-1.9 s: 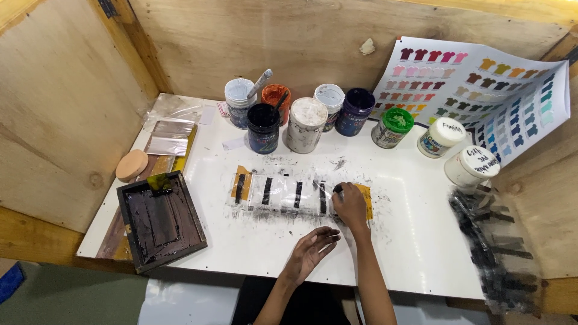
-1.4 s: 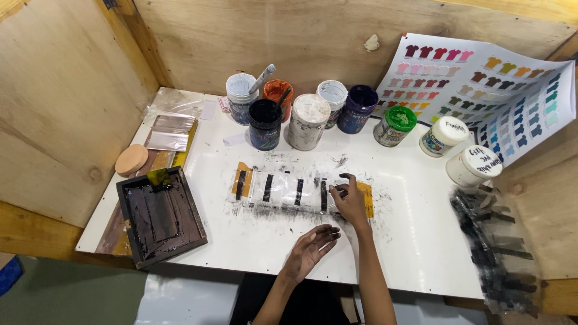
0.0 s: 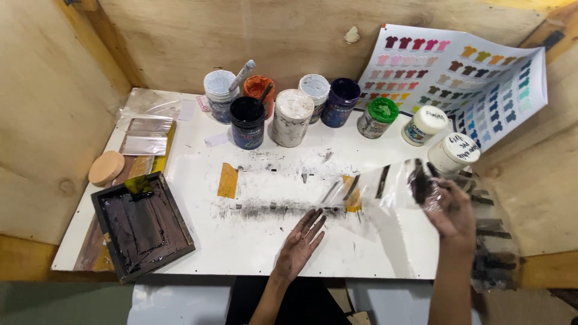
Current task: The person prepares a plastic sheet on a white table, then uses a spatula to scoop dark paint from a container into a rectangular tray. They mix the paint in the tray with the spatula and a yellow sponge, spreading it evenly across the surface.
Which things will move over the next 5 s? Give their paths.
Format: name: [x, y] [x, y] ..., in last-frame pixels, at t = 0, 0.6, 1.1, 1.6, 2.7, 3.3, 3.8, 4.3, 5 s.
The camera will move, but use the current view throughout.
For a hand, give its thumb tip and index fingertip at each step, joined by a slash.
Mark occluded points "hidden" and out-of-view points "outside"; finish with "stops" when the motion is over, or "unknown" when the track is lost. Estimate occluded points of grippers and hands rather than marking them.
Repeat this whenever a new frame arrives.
clear plastic sheet with black stripes: [383, 185] [473, 157] [570, 158] [505, 217] [478, 224] stops
clear plastic sheet: [146, 137] [146, 137] [146, 137] [146, 137] [146, 137] [146, 137] [146, 137] [144, 131] [142, 122]
left hand: [300, 234]/[313, 210] [302, 235]/[315, 211] [301, 233]/[313, 212] [302, 236]/[315, 211] [302, 233]/[313, 210] [300, 232]/[312, 210] [232, 187]/[221, 165] [161, 154]/[152, 136] [121, 133]/[118, 117]
right hand: [443, 181]/[438, 176] [555, 146]/[537, 141] outside [535, 258]/[536, 260] [522, 281]/[536, 288] [521, 297]/[538, 297] [450, 229]/[462, 223] [424, 218]/[433, 209] [422, 219]/[429, 209]

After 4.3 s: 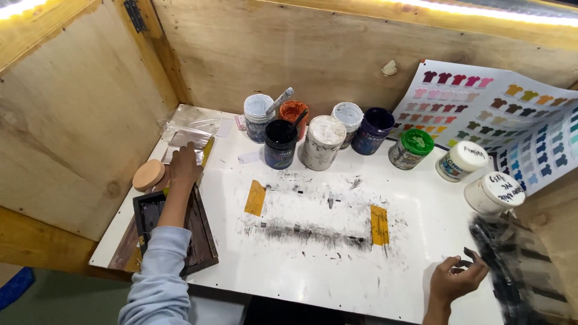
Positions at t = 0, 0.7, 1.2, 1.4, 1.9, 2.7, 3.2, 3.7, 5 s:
clear plastic sheet: [187, 144] [187, 136] [183, 132] [184, 133] [182, 138] [178, 138] [173, 128] [173, 131] [147, 134]
left hand: [199, 167]/[193, 150] [168, 145]/[167, 130] [160, 137]/[155, 125] [167, 145]/[154, 124] [157, 144]/[151, 120] [161, 136]/[146, 121] [134, 129]/[147, 123] [149, 130]/[143, 113] [115, 113]/[132, 125]

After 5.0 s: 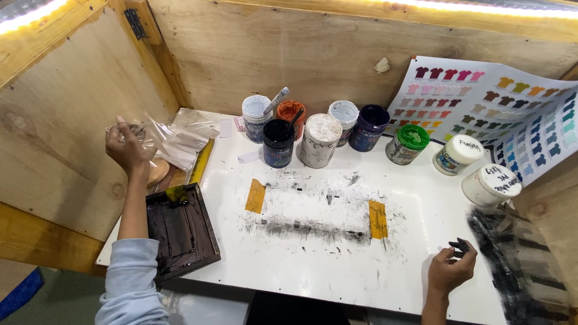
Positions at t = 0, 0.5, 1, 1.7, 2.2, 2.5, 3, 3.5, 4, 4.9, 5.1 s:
clear plastic sheet: [149, 137] [153, 140] [167, 143] [184, 155] [187, 155] [167, 170] [210, 185] [294, 224] [311, 214] [312, 209] [312, 207]
clear plastic sheet: hidden hidden hidden [211, 160] [218, 177] [225, 180] stops
left hand: [118, 118]/[135, 129] [146, 132]/[138, 117] [174, 139]/[150, 130] [191, 157]/[168, 141] [193, 154]/[180, 141] [170, 172]/[156, 150] [213, 192]/[205, 162] [289, 218]/[294, 199] [277, 203]/[272, 193] [261, 192]/[255, 183] [262, 190]/[257, 179]
right hand: [452, 252]/[462, 242] [427, 240]/[437, 234] [236, 170]/[231, 175] [225, 134]/[215, 138] [227, 141]/[213, 148] [250, 126]/[239, 126] [254, 146]/[242, 142] [327, 187]/[296, 180] [348, 195]/[354, 187] [358, 195]/[366, 186] [358, 195]/[364, 185]

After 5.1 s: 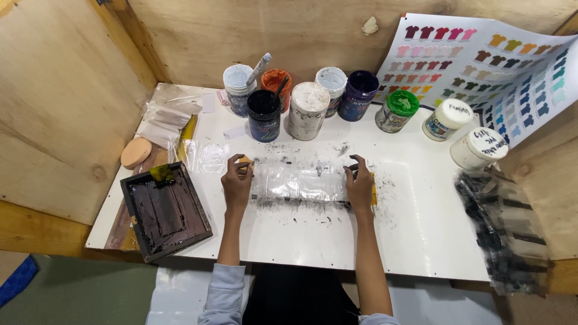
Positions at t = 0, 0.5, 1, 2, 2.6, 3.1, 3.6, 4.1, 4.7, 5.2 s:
dark rectangular tray: [166, 211] [166, 211] [166, 211] [166, 211] [166, 211] [166, 211] [166, 211] [189, 209] [254, 196] [260, 183]
left hand: [248, 167]/[241, 156] [253, 168]/[245, 157] [252, 168]/[245, 156] [253, 169]/[249, 158] [264, 170]/[262, 161] [243, 173]/[238, 167] [185, 256]/[162, 246] [192, 254]/[182, 249] [246, 237]/[238, 229] [253, 222]/[244, 211]

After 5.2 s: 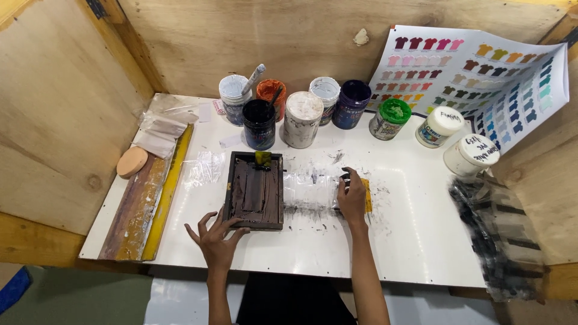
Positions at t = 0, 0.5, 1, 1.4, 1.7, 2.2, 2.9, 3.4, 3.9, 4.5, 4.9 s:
long black spatula: [275, 96] [275, 96] [275, 96] [275, 96] [275, 96] [277, 97] [283, 99] [295, 98] [309, 103] [309, 102] [307, 98]
left hand: [249, 231]/[240, 219] [248, 226]/[240, 215] [249, 227]/[240, 217] [248, 227]/[242, 217] [248, 225]/[242, 214] [251, 227]/[244, 215] [253, 225]/[222, 196] stops
right hand: [342, 180]/[345, 169] [340, 182]/[343, 170] [339, 183]/[341, 170] [327, 180]/[329, 168] [292, 148]/[291, 137] [279, 101]/[280, 80] [287, 88]/[292, 88] [314, 83]/[319, 85] [338, 88]/[340, 93] [341, 86]/[344, 91] [336, 84]/[339, 89]

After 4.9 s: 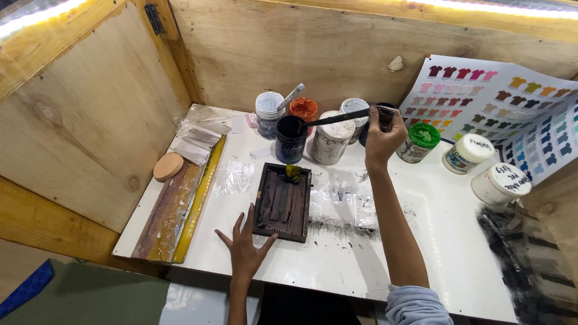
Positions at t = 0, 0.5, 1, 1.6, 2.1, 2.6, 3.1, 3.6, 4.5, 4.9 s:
long black spatula: [344, 117] [346, 115] [346, 127] [331, 172] [323, 172] [321, 173] [321, 172] [320, 172] [318, 168] [315, 169]
right hand: [373, 106]/[375, 111] [382, 106]/[384, 111] [384, 126]/[388, 131] [358, 164]/[360, 164] [344, 164]/[347, 164] [341, 164]/[344, 165] [339, 165]/[342, 164] [339, 163]/[342, 163] [336, 160]/[340, 159] [331, 160]/[335, 159]

